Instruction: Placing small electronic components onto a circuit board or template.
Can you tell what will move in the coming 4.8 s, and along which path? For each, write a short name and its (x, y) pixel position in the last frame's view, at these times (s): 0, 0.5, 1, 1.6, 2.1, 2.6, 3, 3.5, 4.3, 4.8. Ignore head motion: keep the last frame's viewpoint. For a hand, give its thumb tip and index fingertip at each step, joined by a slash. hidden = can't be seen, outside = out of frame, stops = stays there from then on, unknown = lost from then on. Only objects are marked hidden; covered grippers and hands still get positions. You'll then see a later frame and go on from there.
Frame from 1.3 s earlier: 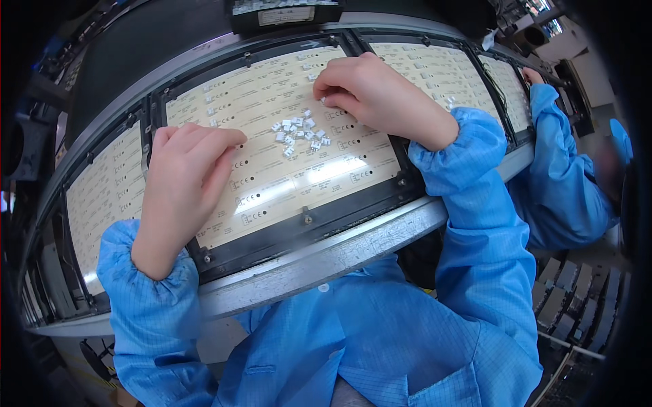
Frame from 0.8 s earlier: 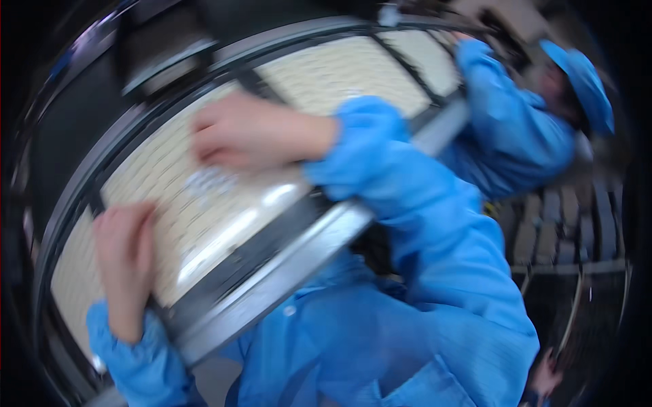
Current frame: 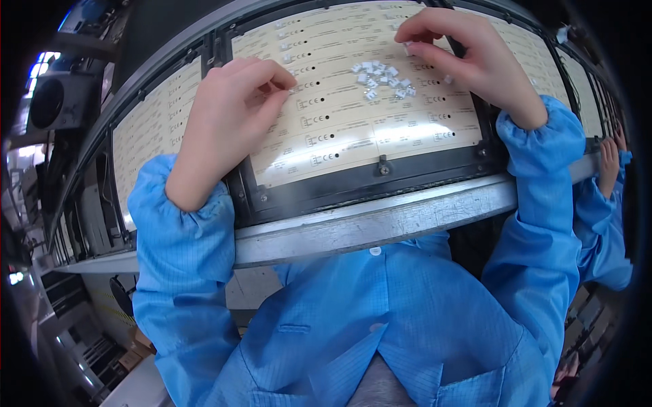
small white connector: (409, 45) (418, 43) (421, 66) (416, 60) stops
small white connector: (447, 78) (447, 78) hidden hidden (454, 74) (438, 60) (427, 75) (419, 80) stops
small white connector: hidden hidden hidden hidden hidden hidden hidden hidden (401, 72) (414, 66)
small white connector: hidden hidden hidden (352, 81) (304, 99) stops
small white connector: hidden hidden hidden hidden hidden hidden (366, 76) (343, 90) (304, 118) (304, 119)
left hand: (278, 91)/(284, 83) (289, 89)/(297, 82) (355, 67)/(353, 55) (340, 83)/(347, 70) (284, 108)/(293, 99) (306, 101)/(311, 91) (359, 79)/(354, 69) (313, 115)/(313, 109) (291, 122)/(297, 115) (297, 121)/(304, 115)
right hand: (435, 56)/(420, 37) (436, 47)/(424, 36) (426, 66)/(417, 58) (423, 65)/(420, 54) (458, 76)/(458, 68) (447, 65)/(437, 53) (436, 79)/(430, 64) (428, 83)/(423, 70) (418, 71)/(414, 59) (449, 75)/(444, 60)

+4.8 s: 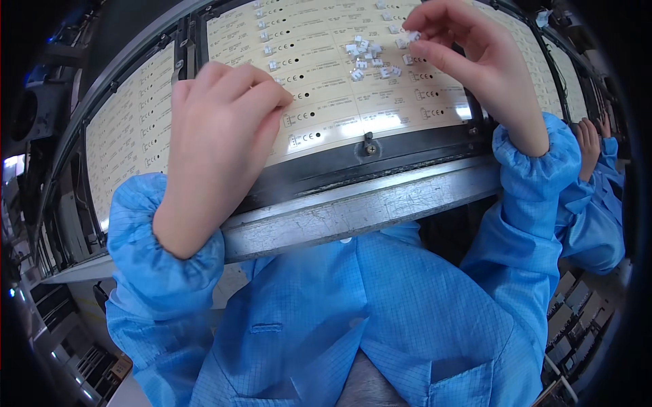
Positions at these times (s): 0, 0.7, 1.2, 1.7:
small white connector: (413, 37) (418, 78) stops
small white connector: (395, 71) (395, 71) (391, 70) (410, 70)
small white connector: hidden hidden (354, 71) (288, 118)
left hand: (274, 105)/(282, 99) (352, 76)/(357, 69) (336, 82)/(340, 69) (266, 128)/(277, 114)
right hand: (445, 55)/(439, 39) (428, 78)/(421, 68) (410, 72)/(401, 57) (434, 73)/(421, 50)

